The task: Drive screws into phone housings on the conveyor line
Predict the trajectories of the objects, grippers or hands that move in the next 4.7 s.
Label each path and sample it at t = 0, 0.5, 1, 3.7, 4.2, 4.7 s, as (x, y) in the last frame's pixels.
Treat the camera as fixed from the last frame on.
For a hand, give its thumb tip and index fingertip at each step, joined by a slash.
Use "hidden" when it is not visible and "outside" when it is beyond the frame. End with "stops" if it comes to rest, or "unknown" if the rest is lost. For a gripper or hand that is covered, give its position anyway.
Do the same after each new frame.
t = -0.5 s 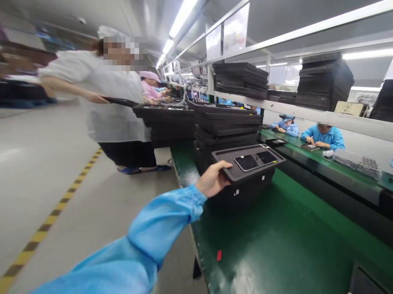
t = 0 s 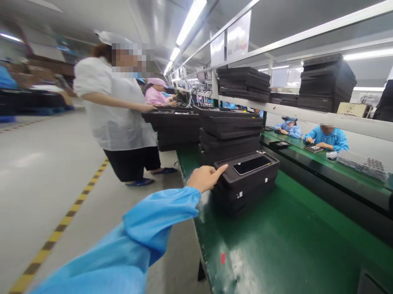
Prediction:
black foam tray: (247, 167) (266, 162) hidden hidden hidden hidden
smartphone with yellow tab: (252, 165) (266, 161) hidden hidden hidden hidden
left hand: (230, 167)/(217, 179) (320, 247)/(315, 240) (383, 288)/(369, 250) unknown

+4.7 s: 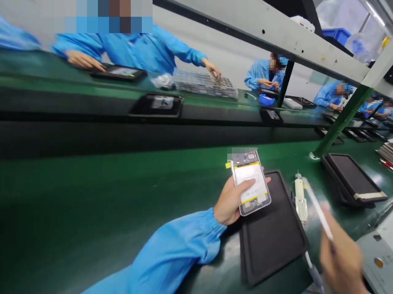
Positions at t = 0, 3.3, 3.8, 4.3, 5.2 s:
smartphone with yellow tab: (318, 209) (273, 211) stops
left hand: (260, 178)/(259, 167) (255, 182)/(258, 173) (255, 183)/(258, 172) (251, 180)/(252, 169) (249, 183)/(251, 172)

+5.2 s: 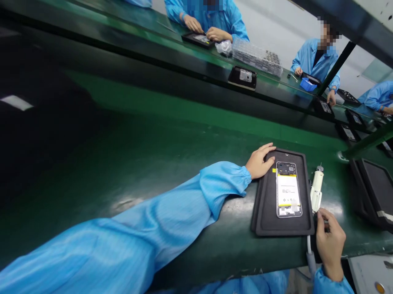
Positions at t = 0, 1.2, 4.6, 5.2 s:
smartphone with yellow tab: (288, 189) (307, 186) hidden hidden
black foam tray: hidden hidden (340, 129) (327, 125)
smartphone with yellow tab: hidden hidden (340, 125) (326, 122)
left hand: (273, 158)/(276, 148) (273, 157)/(276, 148) (215, 157)/(209, 139) (264, 158)/(268, 144)
right hand: (321, 215)/(319, 211) (321, 196)/(326, 189) (263, 212)/(268, 192) (318, 140)/(323, 138)

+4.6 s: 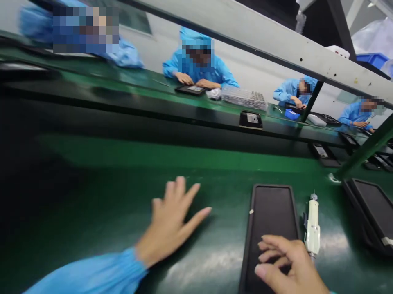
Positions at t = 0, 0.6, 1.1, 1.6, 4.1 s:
black foam tray: (323, 154) (314, 148) (306, 160) (287, 234) (286, 241)
smartphone with yellow tab: (322, 151) (313, 146) (302, 153) (287, 215) (275, 178)
left hand: (201, 206)/(196, 185) (257, 194)/(260, 178) (260, 188)/(260, 176) (262, 185)/(262, 175) (272, 177)/(270, 169)
right hand: (256, 269)/(262, 239) (310, 163)/(314, 160) (288, 167)/(284, 164) outside (329, 290)/(330, 266)

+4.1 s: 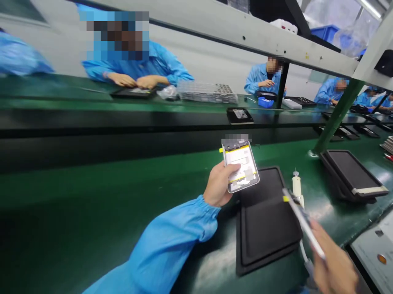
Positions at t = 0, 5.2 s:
smartphone with yellow tab: (304, 224) (263, 204)
left hand: (245, 165)/(244, 158) (250, 177)/(246, 167)
right hand: (309, 242)/(307, 224) (267, 224)/(276, 207)

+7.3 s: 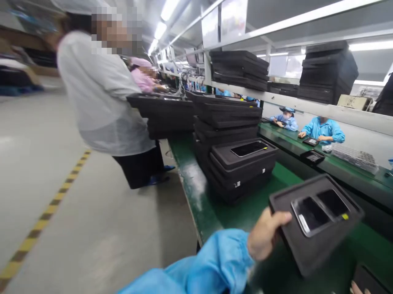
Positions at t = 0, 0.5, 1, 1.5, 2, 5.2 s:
smartphone with yellow tab: (319, 212) (253, 143) (257, 149) hidden hidden hidden
black foam tray: (316, 221) (251, 147) (257, 153) hidden hidden hidden
smartphone with yellow tab: hidden hidden outside outside outside (382, 257)
left hand: (293, 215)/(294, 204) (228, 137)/(229, 145) (296, 208)/(293, 198) (367, 267)/(373, 261) (366, 266)/(371, 259) (387, 256)/(383, 248)

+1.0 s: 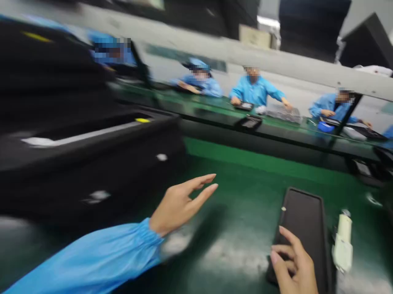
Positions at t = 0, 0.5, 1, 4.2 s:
black foam tray: (362, 170) (362, 170) (351, 165) (312, 244)
smartphone with yellow tab: (363, 168) (363, 168) (352, 162) (299, 185)
left hand: (217, 187)/(216, 177) (295, 194)/(299, 188) (294, 195)/(298, 187) (301, 183)/(300, 179)

